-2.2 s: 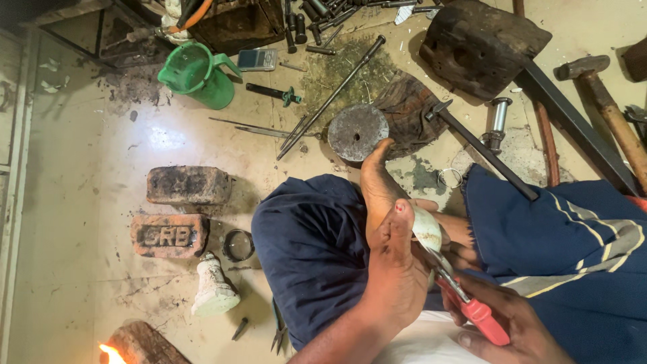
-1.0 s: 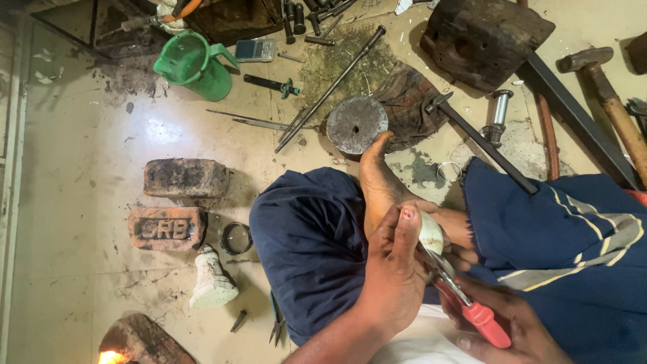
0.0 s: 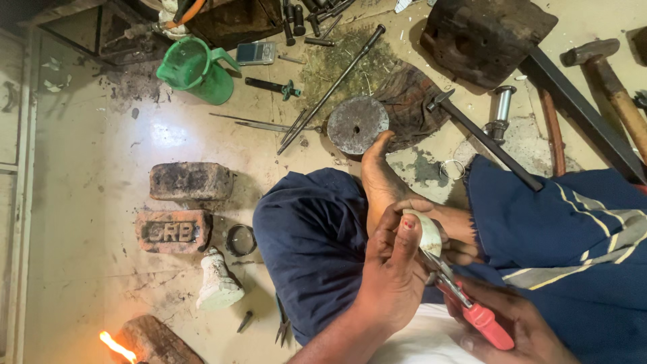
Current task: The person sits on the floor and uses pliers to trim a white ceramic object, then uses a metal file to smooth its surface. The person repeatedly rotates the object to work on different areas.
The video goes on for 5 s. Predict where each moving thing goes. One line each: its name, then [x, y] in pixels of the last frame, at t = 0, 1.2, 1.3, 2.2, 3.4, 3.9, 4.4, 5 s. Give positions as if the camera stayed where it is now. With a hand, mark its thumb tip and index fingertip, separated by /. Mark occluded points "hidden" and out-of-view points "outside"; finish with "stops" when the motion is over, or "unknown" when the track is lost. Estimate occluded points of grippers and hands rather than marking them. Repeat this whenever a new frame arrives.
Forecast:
left hand: [406, 220]/[425, 209] [441, 233]/[437, 218] [443, 236]/[438, 221] [439, 233]/[435, 217] [419, 241]/[441, 220] [414, 229]/[438, 217] [428, 228]/[437, 216] [410, 222]/[438, 211]

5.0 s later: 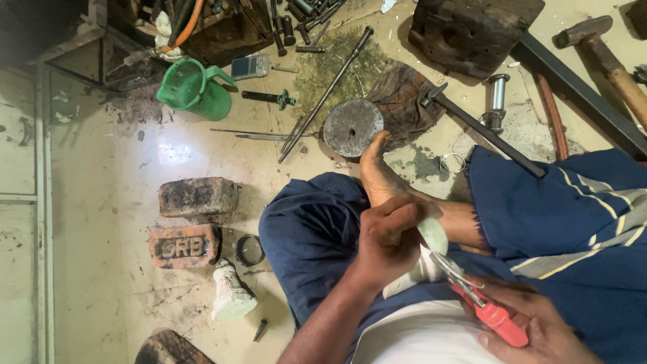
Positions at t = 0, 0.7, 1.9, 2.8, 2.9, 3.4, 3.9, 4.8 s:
left hand: [408, 226]/[433, 213] [435, 237]/[443, 219] [420, 232]/[440, 220] [420, 231]/[437, 227] [418, 229]/[439, 223] [447, 228]/[450, 220] [445, 233]/[457, 220] [436, 235]/[453, 218]

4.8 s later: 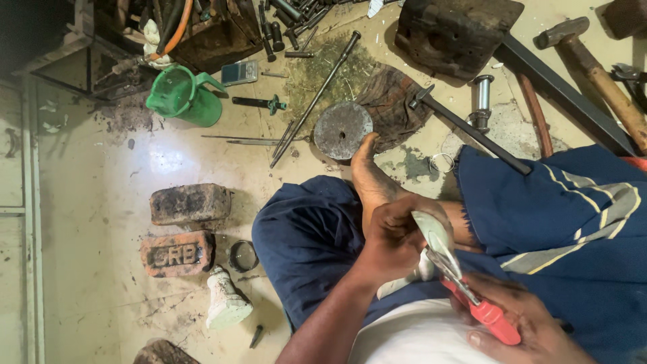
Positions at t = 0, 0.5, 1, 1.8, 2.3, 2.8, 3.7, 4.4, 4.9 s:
white bowl-shaped piece: [433, 232] [434, 232] [432, 236] [422, 228] [421, 241] [434, 250] [416, 222] [422, 224] [433, 231]
red-handled cutting pliers: [477, 302] [477, 301] [477, 303] [475, 304] [559, 279] [562, 282] [562, 282] [562, 282] [629, 299]
left hand: [427, 235]/[443, 218] [418, 233]/[444, 220] [414, 228]/[436, 222] [419, 222]/[431, 214] [440, 239]/[437, 225] [437, 243]/[445, 226] [410, 226]/[421, 206] [421, 219]/[428, 208] [437, 236]/[438, 211]
right hand: [473, 339]/[454, 283] [474, 338]/[454, 283] [472, 339]/[459, 282] [487, 347]/[472, 280] [555, 306]/[567, 256] [465, 275]/[459, 262] [520, 294]/[537, 249] [590, 359]/[589, 272] [579, 329]/[594, 270]

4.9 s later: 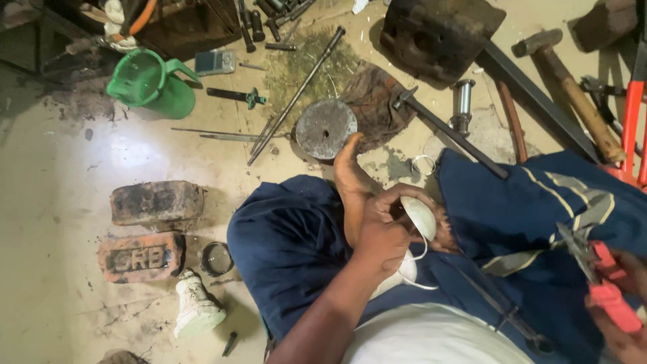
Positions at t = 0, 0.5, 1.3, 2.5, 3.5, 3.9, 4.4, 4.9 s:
white bowl-shaped piece: [420, 217] [423, 210] [440, 223] [439, 225] [436, 227] [445, 232] [439, 221] [436, 225]
red-handled cutting pliers: [598, 277] [498, 308] [477, 297] [476, 296] [474, 294] [480, 296] stops
left hand: [423, 222]/[425, 198] [442, 235]/[434, 198] [423, 224]/[452, 210] [438, 219]/[451, 210] [407, 227]/[447, 208] [421, 232]/[455, 213] [427, 225]/[452, 186] [424, 232]/[451, 219]
right hand: [546, 305]/[561, 251] [480, 323]/[472, 270] [464, 324]/[450, 280] [462, 327]/[445, 278] [460, 323]/[450, 290] [461, 326]/[444, 279] [460, 319]/[450, 288] [463, 324]/[444, 280]

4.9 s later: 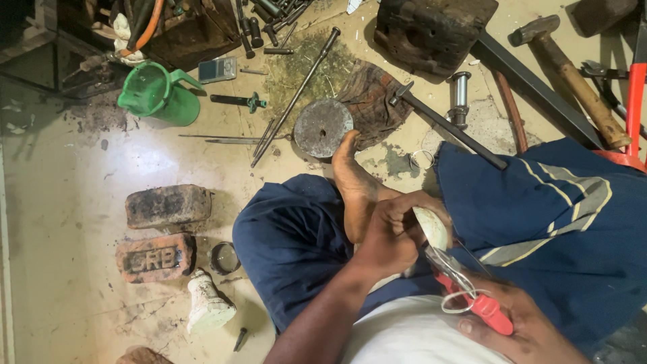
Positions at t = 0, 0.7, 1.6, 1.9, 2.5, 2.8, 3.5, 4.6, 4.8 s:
left hand: [420, 235]/[445, 221] [427, 232]/[447, 221] [419, 234]/[444, 220] [412, 230]/[439, 219] [432, 226]/[441, 214] [419, 224]/[443, 215] [432, 226]/[441, 220] [432, 226]/[446, 202] [419, 234]/[444, 218]
right hand: [462, 328]/[444, 284] [464, 330]/[446, 301] [460, 330]/[443, 286] [460, 331]/[445, 292] [460, 328]/[445, 283] [461, 328]/[445, 284] [455, 328]/[443, 288] [459, 324]/[448, 285] [455, 327]/[444, 293]

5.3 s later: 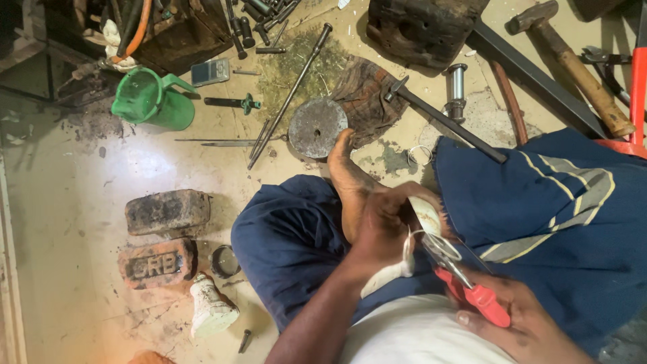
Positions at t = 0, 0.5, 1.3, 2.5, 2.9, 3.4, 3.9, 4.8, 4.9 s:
white bowl-shaped piece: [426, 216] [427, 221] [439, 231] [426, 219] [435, 222] [448, 227] [449, 228] [451, 221] [451, 223]
red-handled cutting pliers: [469, 288] [469, 290] [472, 294] [475, 294] [480, 295] [485, 297] [486, 299] [493, 289] [492, 291]
left hand: [425, 221]/[441, 208] [402, 226]/[438, 209] [427, 227]/[443, 206] [443, 225]/[443, 211] [444, 233]/[449, 211] [439, 233]/[455, 217] [452, 234]/[460, 214] [450, 221]/[452, 199] [449, 222]/[453, 204]
right hand: [460, 321]/[447, 277] [462, 322]/[446, 287] [455, 315]/[458, 259] [471, 331]/[449, 275] [473, 332]/[450, 274] [476, 329]/[461, 285] [475, 328]/[465, 293] [479, 328]/[469, 291] [481, 330]/[464, 284]

